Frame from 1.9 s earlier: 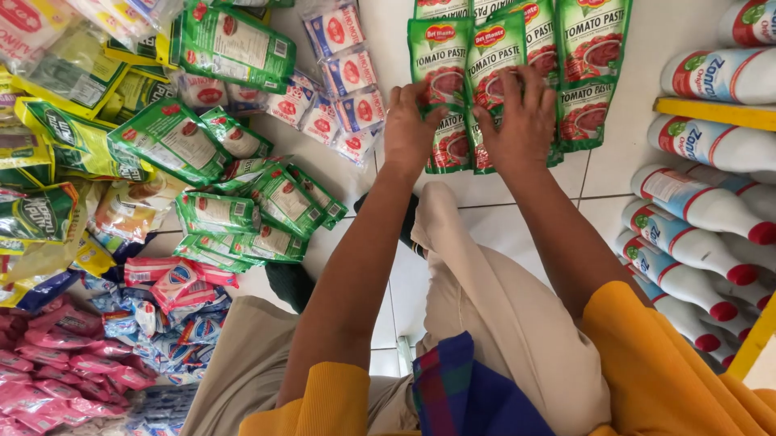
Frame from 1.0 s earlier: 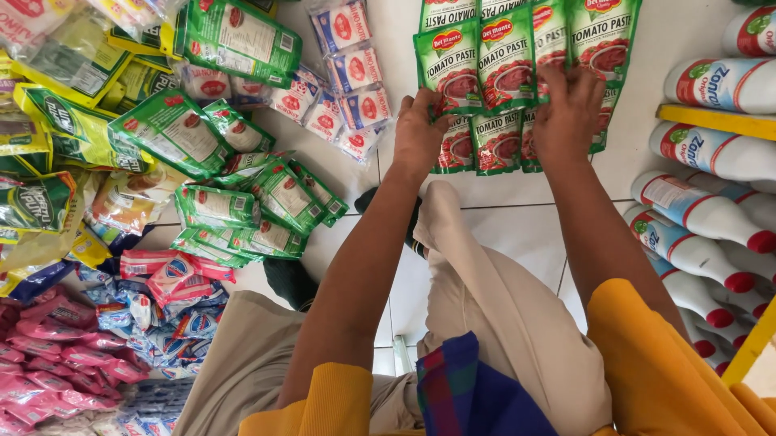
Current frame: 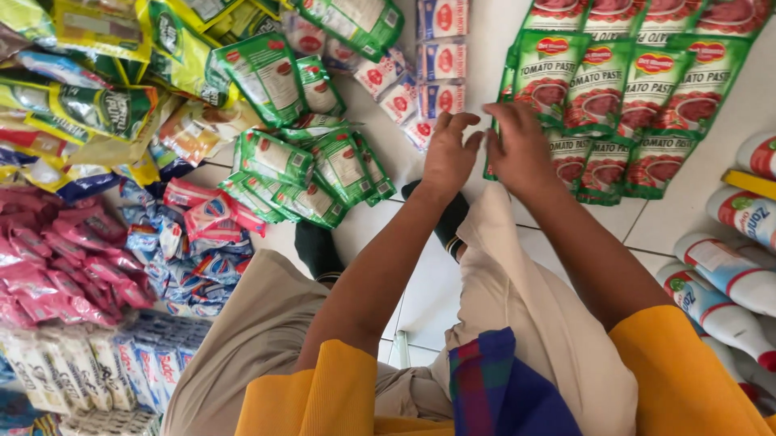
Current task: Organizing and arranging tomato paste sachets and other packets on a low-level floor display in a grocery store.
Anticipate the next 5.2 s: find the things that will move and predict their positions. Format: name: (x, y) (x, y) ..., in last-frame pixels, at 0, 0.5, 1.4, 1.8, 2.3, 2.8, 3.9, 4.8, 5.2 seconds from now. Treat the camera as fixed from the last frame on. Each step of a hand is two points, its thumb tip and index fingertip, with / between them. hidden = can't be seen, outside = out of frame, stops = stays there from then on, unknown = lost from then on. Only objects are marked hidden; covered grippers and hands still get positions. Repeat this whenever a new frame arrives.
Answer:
green Del Monte tomato paste sachet: (352, 17) (339, 20) (397, 95) (424, 85) (495, 86) (547, 65) (548, 46) (554, 25) (554, 23)
left hand: (474, 135)/(471, 118) (356, 76)/(346, 57) (383, 95)/(382, 75) (384, 91)/(388, 75) (481, 71)/(468, 41) (533, 102)/(536, 52) (519, 84)/(515, 34) (519, 78)/(520, 33) (526, 88)/(527, 39)
right hand: (493, 132)/(491, 104) (380, 52)/(380, 8) (404, 80)/(417, 38) (463, 93)/(471, 75) (518, 95)/(529, 70) (556, 90)/(589, 60) (577, 52)/(593, 30) (567, 52)/(581, 25) (544, 63)/(578, 25)

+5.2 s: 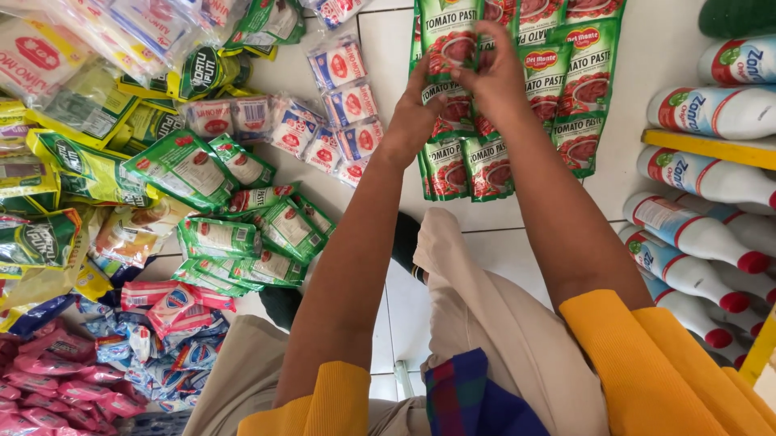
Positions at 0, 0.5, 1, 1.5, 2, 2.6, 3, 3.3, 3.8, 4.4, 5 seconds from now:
green Del Monte tomato paste sachet: (450, 30) (440, 86) (451, 47) (460, 41) (449, 39) (439, 33) stops
green Del Monte tomato paste sachet: (269, 22) (269, 22) (269, 22) (269, 22) (269, 22) (255, 30) (246, 35) (265, 61) (360, 150) (499, 48) (485, 37)
left hand: (444, 98)/(430, 52) (409, 104)/(388, 66) (454, 96)/(439, 51) (435, 103)/(431, 63) (401, 104)/(394, 67) (298, 93)/(277, 56) (252, 69)/(217, 27) (270, 103)/(262, 76) (376, 202)/(376, 189) (462, 120)/(457, 86) (458, 124)/(431, 82)
right hand: (453, 70)/(470, 29) (488, 85)/(493, 67) (462, 85)/(486, 56) (467, 75)/(474, 44) (460, 79)/(445, 44) (368, 125)/(364, 91) (351, 167)/(345, 150) (353, 163)/(348, 154) (370, 165)/(363, 153) (497, 72)/(511, 38) (488, 55)/outside

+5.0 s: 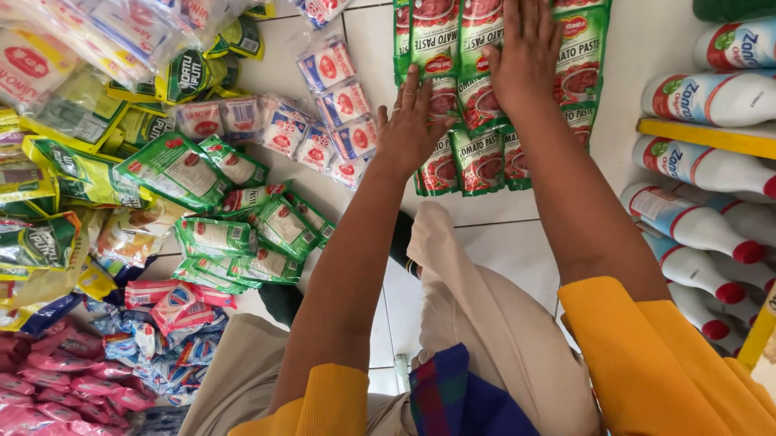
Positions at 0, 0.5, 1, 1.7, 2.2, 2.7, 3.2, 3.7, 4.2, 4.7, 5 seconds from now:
green Del Monte tomato paste sachet: (173, 172) (173, 172) (156, 179) (278, 146) (331, 143) (358, 135) (360, 134) (421, 141) (564, 80) (550, 31) (530, 24)
green Del Monte tomato paste sachet: hidden hidden hidden (175, 195) (182, 180) (268, 177) (313, 171) (346, 143) (453, 107) (435, 115) (439, 126)
left hand: (453, 123)/(426, 80) (392, 153)/(371, 127) (157, 223)/(119, 231) (260, 192)/(255, 195) (189, 197)/(131, 188) (262, 212)/(260, 203) (301, 185)/(305, 183) (351, 167)/(342, 147) (450, 123)/(444, 109) (433, 134)/(427, 119) (435, 148)/(430, 129)
right hand: (485, 51)/outside (417, 110)/(421, 76) (248, 230)/(228, 207) (290, 218)/(277, 179) (315, 193)/(309, 157) (336, 167)/(337, 152) (352, 151)/(348, 146) (436, 159)/(443, 118) (568, 102)/(589, 79) (551, 56)/(585, 26) (499, 113)/(518, 88)

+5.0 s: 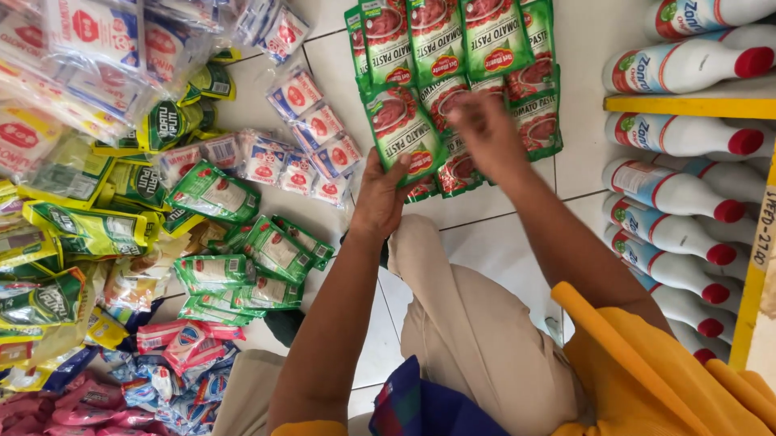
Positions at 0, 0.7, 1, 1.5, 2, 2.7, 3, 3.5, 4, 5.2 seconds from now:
green Del Monte tomato paste sachet: (404, 133) (534, 29) (519, 34) (533, 27) (541, 32) (509, 23) (510, 31) stops
green Del Monte tomato paste sachet: (215, 194) (215, 194) (215, 194) (215, 194) (215, 194) (215, 194) (215, 194) (200, 200) (285, 204) (343, 133)
green Del Monte tomato paste sachet: (278, 249) (278, 249) (278, 249) (278, 249) (278, 249) (278, 249) (278, 249) (266, 244) (254, 238) (325, 184)
left hand: (403, 154)/(397, 138) (431, 175)/(418, 145) (414, 174)/(402, 146) (392, 194)/(382, 171) (386, 198)/(374, 178) (374, 198)/(361, 184) (271, 196)/(250, 184) (172, 208)/(142, 194) (277, 257)/(249, 247) (268, 202)/(275, 190)
right hand: (457, 112)/(471, 87) (536, 31)/outside (521, 35)/(534, 0) (569, 26)/(576, 9) (563, 36)/(561, 31) (462, 96)/(470, 57) (274, 207)/(253, 193) (205, 210)/(203, 205) (275, 216)/(266, 194) (358, 171)/(353, 133)

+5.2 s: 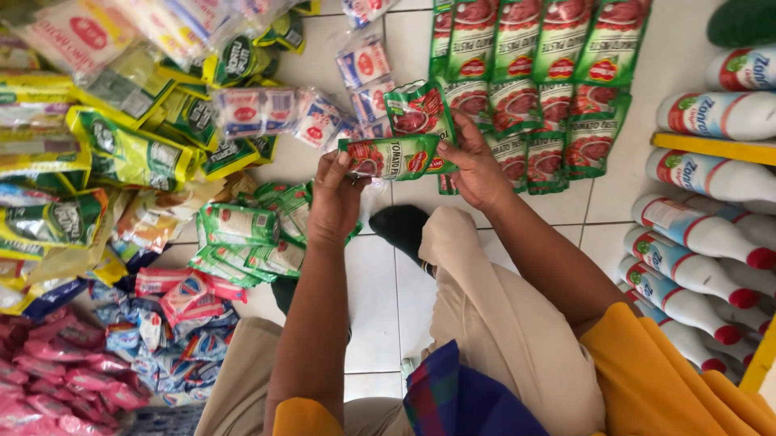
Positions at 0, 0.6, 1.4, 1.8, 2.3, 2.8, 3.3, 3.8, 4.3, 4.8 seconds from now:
green Del Monte tomato paste sachet: (421, 111) (499, 100) (509, 185) (520, 138) (516, 149) (527, 148) (531, 131) stops
green Del Monte tomato paste sachet: (390, 157) (469, 135) (433, 180) (480, 164) (479, 162) (480, 155) (483, 143) stops
green Del Monte tomato paste sachet: (333, 214) (333, 214) (333, 214) (333, 214) (333, 214) (333, 214) (333, 214) (322, 195) (334, 144) (376, 124)
left hand: (348, 157)/(352, 150) (459, 136)/(435, 102) (419, 197)/(413, 177) (471, 183)/(451, 173) (497, 196)/(462, 177) (502, 189)/(461, 179) (401, 191)/(388, 179) (349, 202)/(305, 191) (313, 178)/(292, 153) (325, 206)/(287, 175)
right hand: (440, 148)/(444, 110) (523, 140)/(536, 104) (543, 178)/(510, 172) (536, 167)/(548, 149) (519, 186)/(536, 159) (530, 188)/(550, 149) (421, 200)/(413, 176) (353, 207)/(348, 196) (334, 155)/(333, 140) (372, 137)/(373, 120)

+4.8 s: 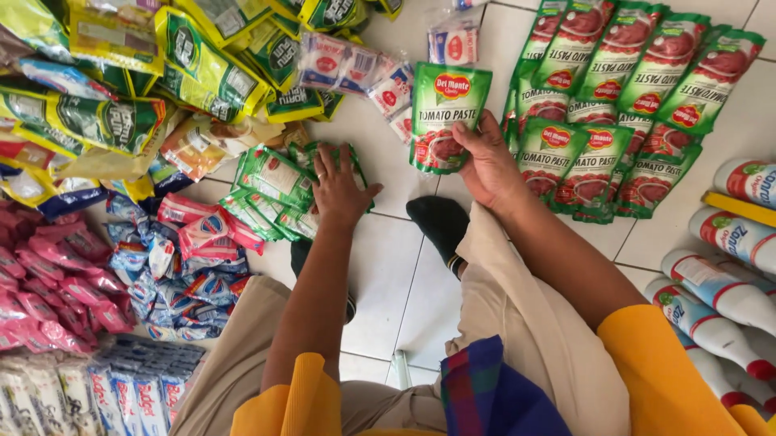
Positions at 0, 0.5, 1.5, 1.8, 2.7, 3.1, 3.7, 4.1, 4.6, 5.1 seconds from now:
green Del Monte tomato paste sachet: (447, 117) (468, 119) (576, 156) (710, 210) (682, 186) (694, 188) (682, 190) stops
green Del Monte tomato paste sachet: (339, 172) (363, 169) (510, 152) (646, 212) (646, 193) (650, 193) (653, 203) (653, 203) (643, 212) (669, 207)
left hand: (373, 186)/(344, 145) (357, 174)/(340, 133) (519, 177)/(506, 162) (636, 234)/(639, 200) (587, 238)/(636, 209) (582, 238)/(633, 210) (576, 225)/(632, 202) (556, 218)/(567, 165) (552, 220)/(568, 168) (550, 219)/(565, 169)
right hand: (456, 129)/(459, 112) (473, 136)/(476, 119) (591, 189)/(613, 150) (700, 234)/(739, 201) (685, 208)/(694, 206) (684, 208)/(695, 206) (671, 211)/(700, 211) (676, 232)/(675, 237) (622, 245)/(625, 246) (641, 245)/(658, 245)

